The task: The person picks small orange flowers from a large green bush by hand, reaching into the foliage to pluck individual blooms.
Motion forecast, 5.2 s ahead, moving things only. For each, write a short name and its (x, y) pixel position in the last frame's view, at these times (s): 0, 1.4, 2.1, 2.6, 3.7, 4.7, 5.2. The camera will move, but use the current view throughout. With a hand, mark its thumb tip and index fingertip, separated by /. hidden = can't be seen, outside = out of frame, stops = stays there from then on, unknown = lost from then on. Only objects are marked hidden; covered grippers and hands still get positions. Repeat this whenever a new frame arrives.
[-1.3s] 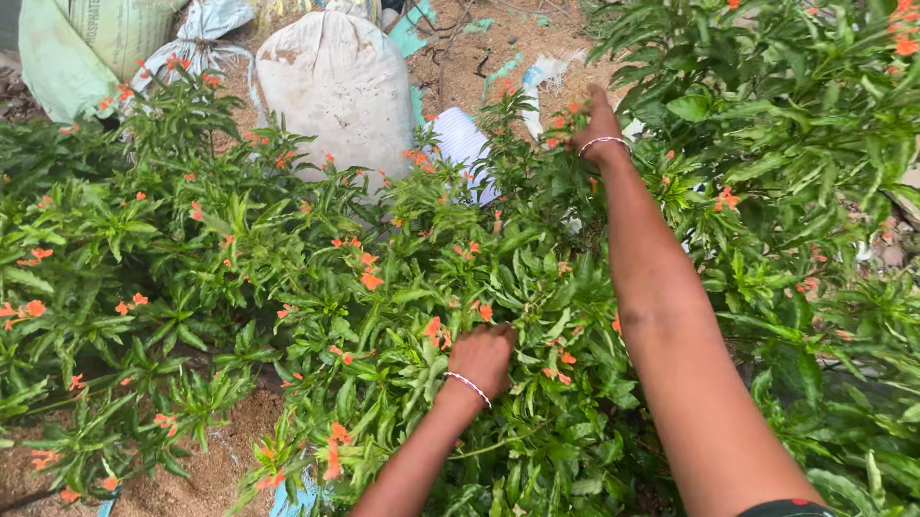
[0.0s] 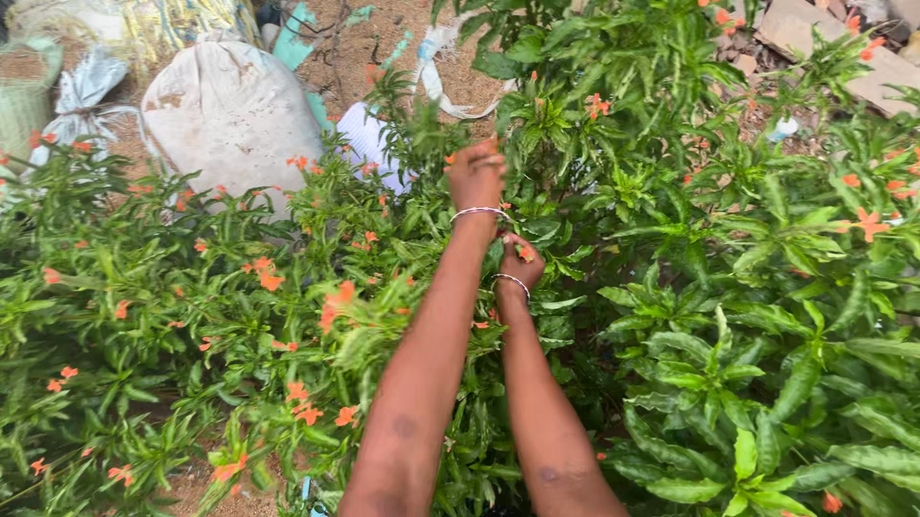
leafy branch with orange flower spikes: hidden hidden hidden hidden hidden outside (435, 131)
left hand: (494, 165)/(494, 160) (491, 213)/(492, 216) (432, 205)/(431, 187) (445, 223)/(447, 211) (457, 254)/(459, 244) (450, 280)/(448, 275) (416, 227)/(412, 225)
right hand: (506, 241)/(507, 238) (526, 248)/(530, 248) (522, 262)/(524, 259) (472, 182)/(472, 161) (454, 208)/(459, 211) (485, 16)/outside (448, 175)/(444, 168)

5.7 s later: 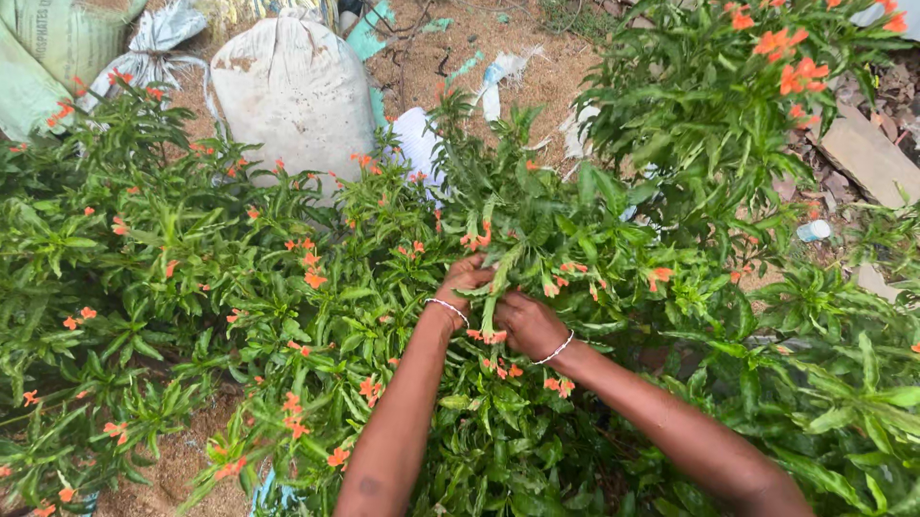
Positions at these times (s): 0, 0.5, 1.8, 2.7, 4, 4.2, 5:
leafy branch with orange flower spikes: (510, 256) (506, 274) (510, 283) (503, 287) (511, 286) (499, 283) (440, 301)
green flower spike: hidden hidden hidden hidden (560, 255) (534, 246) hidden
left hand: (497, 271)/(501, 257) (506, 281)/(508, 275) (501, 301)/(505, 267) (506, 296)/(510, 281) (505, 305)/(506, 285) (498, 305)/(497, 288) (395, 303)/(377, 266)
right hand: (509, 328)/(501, 321) (539, 273)/(513, 262) (544, 272)/(538, 248) (521, 297)/(509, 278) (537, 276)/(546, 285) (525, 267)/(532, 276) (427, 296)/(451, 267)

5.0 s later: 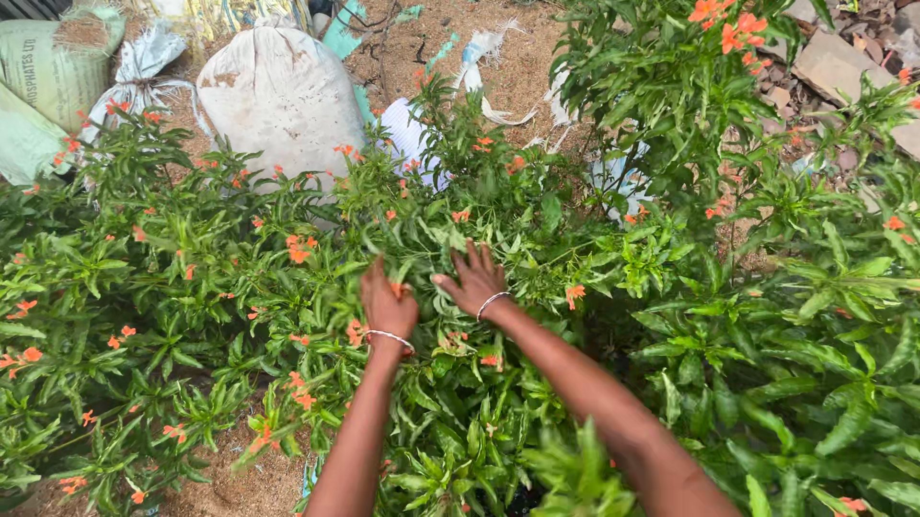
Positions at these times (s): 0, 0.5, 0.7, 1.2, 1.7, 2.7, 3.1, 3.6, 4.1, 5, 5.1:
small green leafy shoot: hidden hidden hidden hidden hidden hidden hidden (530, 166) (524, 170) (453, 154) (464, 175)
left hand: (402, 287)/(380, 255) (532, 254)/(517, 233) (532, 258)/(516, 231) (520, 316)/(519, 255) (517, 320)/(514, 258) (495, 331)/(501, 264) (491, 325)/(500, 286) (488, 329)/(500, 283) (491, 328)/(497, 285) (507, 321)/(498, 272) (508, 286)/(491, 261)
right hand: (433, 277)/(452, 247) (489, 287)/(489, 286) (522, 258)/(518, 261) (567, 181)/(562, 189) (550, 230)/(553, 225) (580, 246)/(590, 253) (542, 162)/(545, 166) (539, 185)/(537, 179) (545, 183)/(550, 172) (456, 180)/(458, 168) (466, 197)/(479, 193)

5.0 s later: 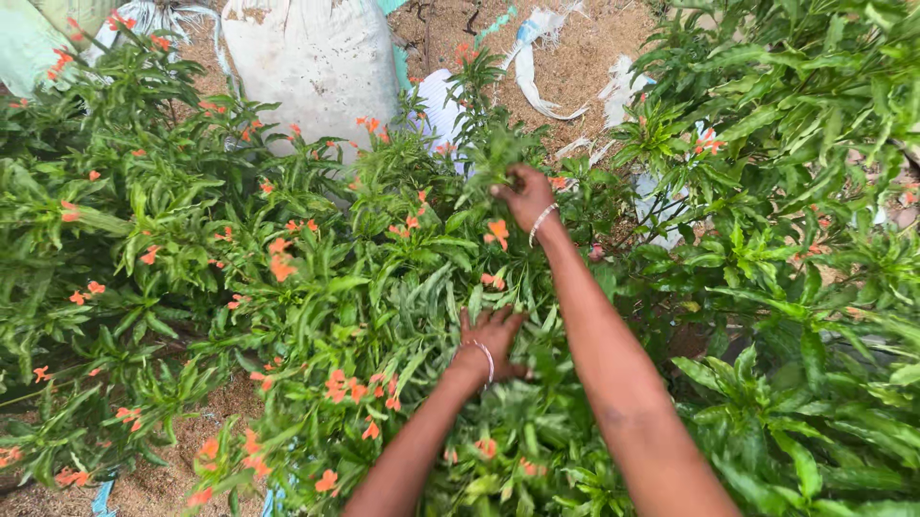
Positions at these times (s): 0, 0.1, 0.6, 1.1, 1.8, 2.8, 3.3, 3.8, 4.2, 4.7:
small green leafy shoot: (496, 161) (504, 188) (516, 234) (531, 241) (534, 246) (526, 252) (587, 274) hidden hidden hidden
left hand: (523, 378)/(523, 314) (533, 338)/(518, 301) (522, 277)/(498, 271) (506, 279)/(503, 285) (514, 285)/(510, 262) (503, 249)/(504, 234) (527, 213)/(526, 201) (545, 281)/(542, 288) (555, 376)/(539, 343) (550, 382)/(547, 343)
right hand: (493, 193)/(499, 178) (502, 214)/(517, 212) (511, 254)/(523, 246) (521, 264)/(528, 256) (512, 279)/(517, 271) (509, 291)/(513, 283) (576, 277)/(566, 263) (617, 300)/(600, 248) (594, 198)/(586, 188) (539, 214)/(567, 200)

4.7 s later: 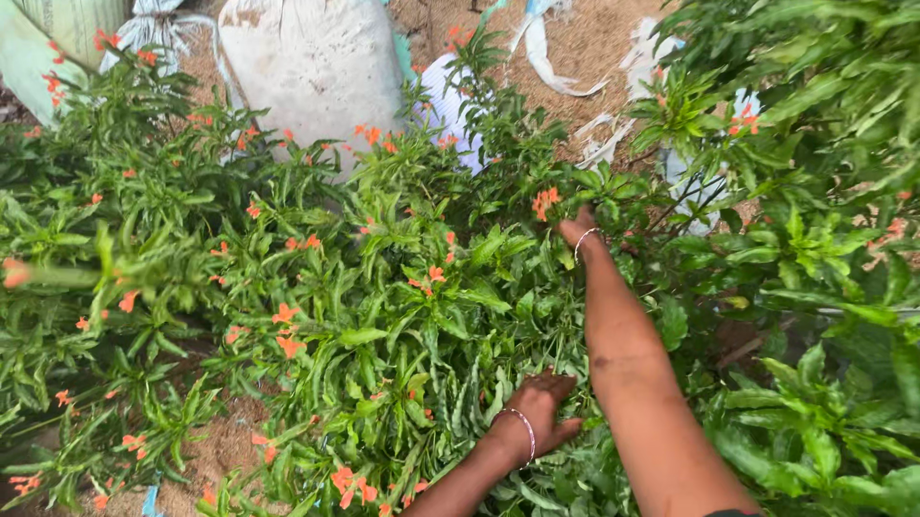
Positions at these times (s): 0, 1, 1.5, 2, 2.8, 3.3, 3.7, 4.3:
left hand: (579, 425)/(572, 378) (563, 358)/(549, 309) (545, 310)/(551, 303) (556, 323)/(555, 297) (566, 232)/(460, 191) (624, 354)/(566, 318) (636, 446)/(583, 344) (621, 451)/(578, 355)
right hand: (554, 222)/(584, 203) (556, 314)/(570, 298) (572, 322)/(580, 306) (571, 329)/(575, 311) (557, 320)/(560, 307) (597, 308)/(600, 280) (667, 219)/(661, 215) (610, 212)/(604, 196)

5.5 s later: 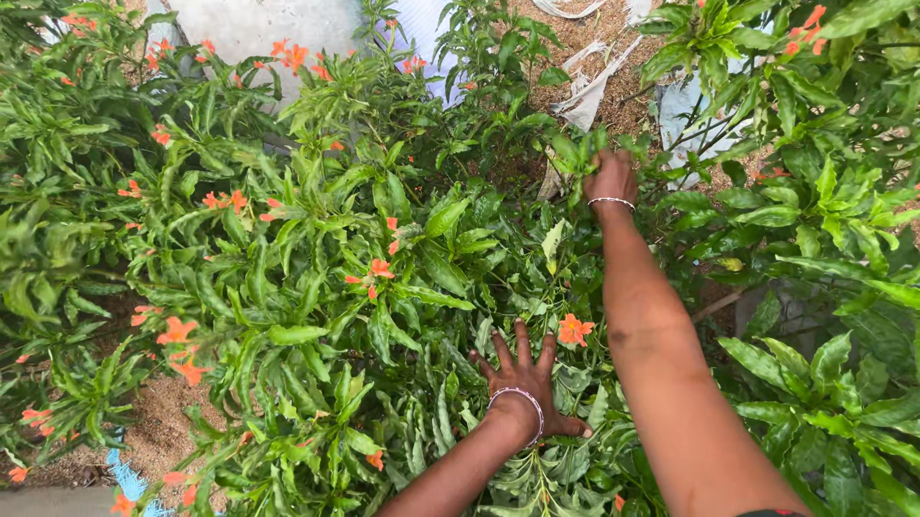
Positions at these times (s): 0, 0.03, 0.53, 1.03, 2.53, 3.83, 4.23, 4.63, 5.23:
leafy stem with orange blooms: hidden hidden hidden hidden outside (186, 161) (210, 197) (193, 175) (242, 257)
left hand: (585, 436)/(545, 332) (585, 436)/(545, 332) (584, 392)/(546, 318) (398, 486)/(369, 408) outside (156, 274)/(158, 243) (202, 258)/(199, 240) (211, 248)/(217, 237) (136, 181)/(135, 173)
right hand: (587, 177)/(598, 157) (587, 178)/(599, 156) (465, 197)/(462, 180) (497, 86)/(497, 44) (357, 483)/(356, 449) (196, 254)/(210, 246) (207, 268)/(223, 274) (145, 222)/(152, 231) (276, 120)/(278, 119)

